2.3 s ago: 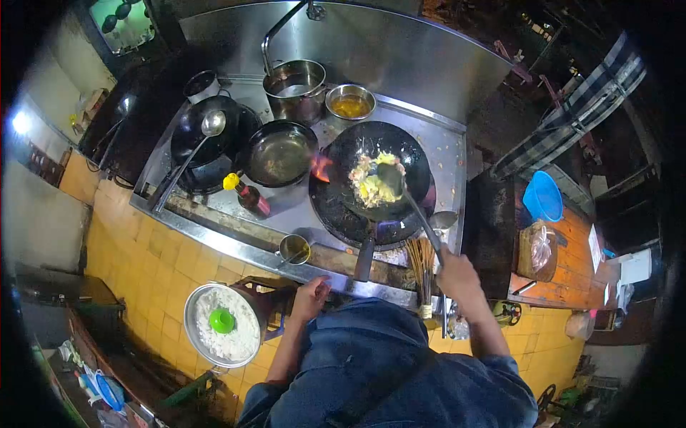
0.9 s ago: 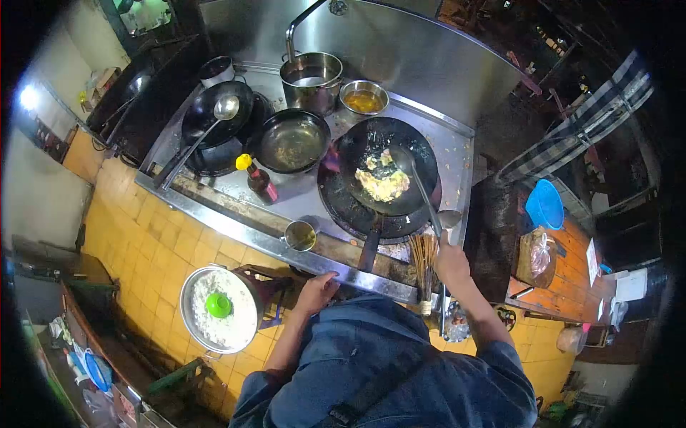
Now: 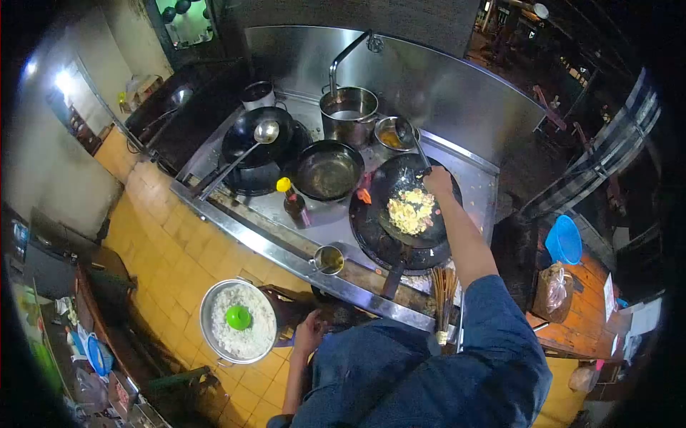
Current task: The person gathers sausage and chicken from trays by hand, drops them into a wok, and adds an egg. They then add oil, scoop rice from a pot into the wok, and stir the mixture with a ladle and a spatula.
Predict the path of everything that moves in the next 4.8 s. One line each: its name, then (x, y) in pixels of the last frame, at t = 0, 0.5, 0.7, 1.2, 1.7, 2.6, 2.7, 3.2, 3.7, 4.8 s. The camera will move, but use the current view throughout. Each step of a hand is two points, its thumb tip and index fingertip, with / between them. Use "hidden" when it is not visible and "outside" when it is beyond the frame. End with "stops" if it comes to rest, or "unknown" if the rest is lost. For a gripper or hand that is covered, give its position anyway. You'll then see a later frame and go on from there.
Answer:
long metal ladle with dark wooden handle: (418, 150) (436, 168) (448, 200) (441, 232) (437, 252) hidden hidden hidden hidden hidden
left hand: (324, 324)/(319, 312) (304, 357)/(302, 354) (302, 350)/(302, 349) (308, 346)/(310, 346) (328, 387)/(327, 386) (352, 424)/(352, 421) (349, 427)/(355, 422) unknown
right hand: (428, 176)/(432, 172) (451, 217)/(452, 210) (462, 257)/(465, 247) (451, 288)/(457, 277) (435, 294)/(429, 289) (348, 366)/(347, 357) (297, 406)/(296, 393) unknown

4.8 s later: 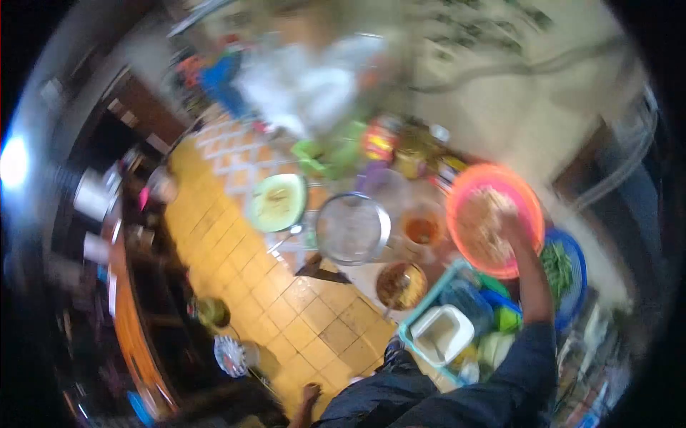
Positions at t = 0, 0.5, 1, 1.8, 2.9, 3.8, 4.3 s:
handful of shredded cabbage: (496, 212) (357, 306) (219, 361) outside hidden hidden outside
left hand: (320, 385)/(321, 385) (330, 411)/(335, 413) outside outside outside outside outside
right hand: (495, 230)/(495, 217) (487, 216)/(497, 199) (205, 389)/(207, 388) outside outside outside outside

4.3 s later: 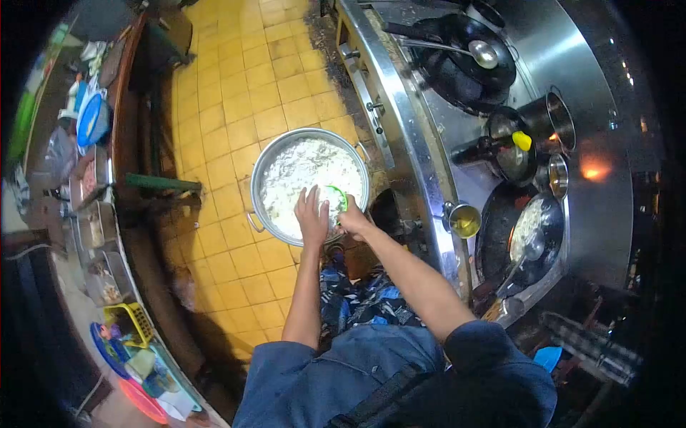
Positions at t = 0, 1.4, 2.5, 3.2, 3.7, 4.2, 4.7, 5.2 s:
small green plastic bowl: (336, 199) (535, 256) (321, 174) (313, 163) (306, 190) (336, 191) (346, 194) (347, 189)
left hand: (324, 203)/(316, 188) (498, 193)/(504, 196) (280, 233)/(271, 235) (279, 232)/(270, 234) (280, 231)/(270, 232) (289, 230)/(270, 237) (323, 200)/(317, 185) (291, 195)/(301, 192)
right hand: (340, 215)/(337, 197) (545, 260)/(548, 263) (332, 176)/(311, 167) (324, 166)/(311, 150) (315, 195)/(302, 179) (343, 204)/(335, 182) (350, 210)/(349, 186) (350, 207)/(348, 181)

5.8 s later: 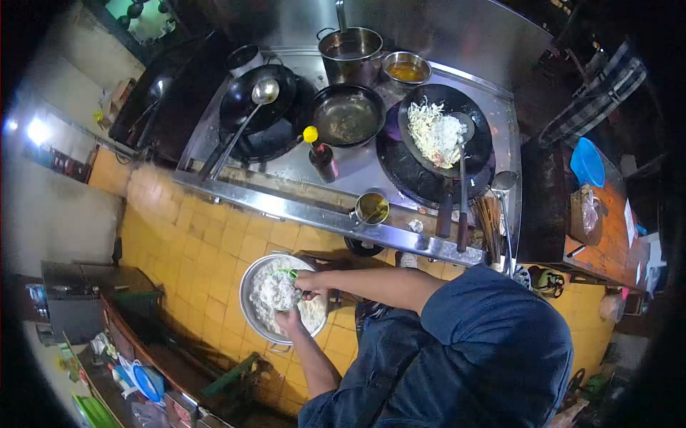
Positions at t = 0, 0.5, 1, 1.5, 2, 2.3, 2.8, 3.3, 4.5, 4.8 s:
long metal ladle with dark wooden handle: (463, 180) (463, 180) (463, 180) (463, 180) (463, 180) (486, 163) (509, 131) (488, 107) (495, 118) (494, 114)
small green plastic bowl: (285, 282) (414, 138) (453, 118) (294, 286) (300, 290) (300, 290) (300, 290) (300, 290) (301, 290) (305, 289)
left hand: (275, 301)/(274, 291) (261, 279)/(260, 274) (282, 321)/(284, 316) (284, 308)/(288, 303) (283, 313)/(274, 308) (277, 315)/(273, 314) (279, 310)/(271, 310) (288, 299)/(269, 299) (314, 272)/(311, 271) (332, 264)/(332, 264)
right hand: (294, 287)/(289, 290) (434, 142)/(429, 133) (461, 130)/(460, 116) (418, 208)/(410, 209) (459, 215)/(467, 209) (494, 213)/(502, 198) (554, 155)/(540, 149) (518, 63)/(516, 74) (518, 70)/(511, 78) (508, 80)/(502, 88)

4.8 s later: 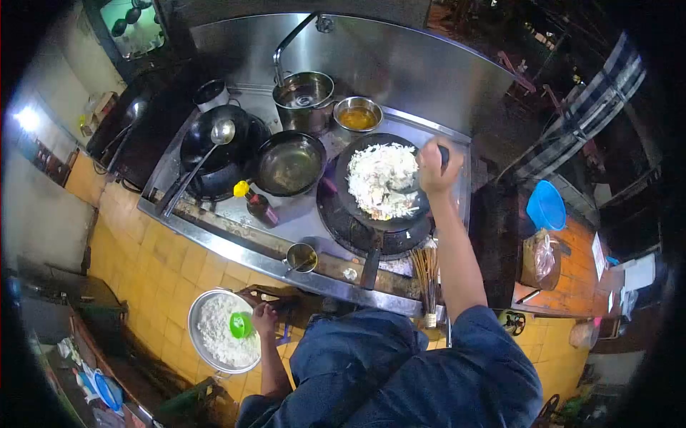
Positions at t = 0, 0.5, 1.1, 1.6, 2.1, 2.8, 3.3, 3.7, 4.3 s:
long metal ladle with dark wooden handle: (414, 174) (419, 181) (419, 180) (416, 184) (420, 233) (420, 246) (398, 219) (404, 229) (413, 253)
black wok with long handle: (385, 182) (385, 182) (385, 182) (385, 182) (397, 194) (390, 205) (385, 182) (382, 197) (386, 205)
left hand: (266, 304)/(268, 304) (274, 318)/(282, 329) (291, 315)/(293, 325) (360, 279)/(359, 280) (392, 265)/(388, 270) (388, 280)/(384, 285) (378, 265)/(376, 269) (393, 262)/(392, 267) (384, 275)/(381, 282)
right hand: (426, 140)/(421, 148) (431, 142)/(426, 151) (448, 151)/(439, 161) (428, 160)/(423, 167) (416, 275)/(423, 260) (444, 295)/(443, 270) (406, 256)/(411, 255) (430, 274)/(431, 269) (441, 299)/(441, 274)

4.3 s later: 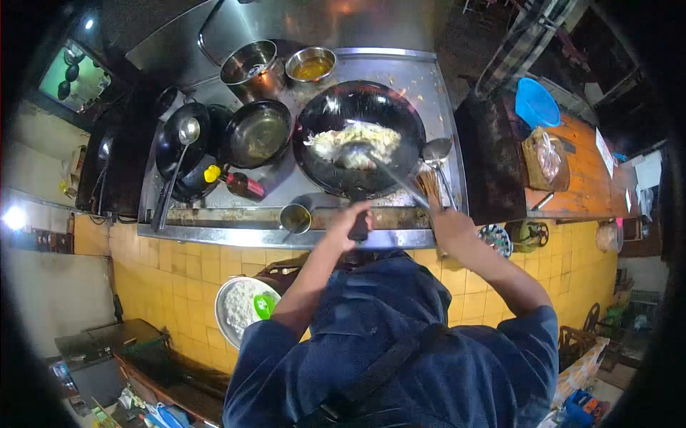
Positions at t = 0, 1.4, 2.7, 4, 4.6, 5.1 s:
long metal ladle with dark wooden handle: (394, 178) (352, 89) (369, 114) (383, 156) (395, 178) (399, 169)
black wok with long handle: (357, 139) (350, 118) (350, 120) (355, 120) (357, 144) (355, 141)
left hand: (374, 210)/(373, 219) (369, 218)/(347, 207) (368, 216)/(348, 205) (380, 196)/(379, 202) (391, 218)/(389, 228) (373, 213)/(372, 220)
right hand: (443, 221)/(436, 194) (364, 26)/(364, 45) (383, 65)/(378, 79) (417, 197)/(415, 176) (463, 225)/(446, 199) (456, 224)/(442, 200)

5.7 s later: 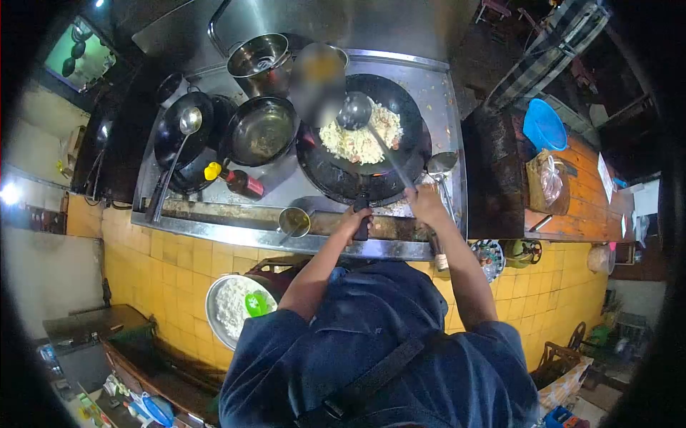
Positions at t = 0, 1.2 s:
long metal ladle with dark wooden handle: (386, 150) (424, 167)
black wok with long handle: (361, 128) (370, 145)
left hand: (371, 211)/(369, 213) (386, 238)/(384, 245)
right hand: (408, 193)/(414, 197) (476, 231)/(474, 206)

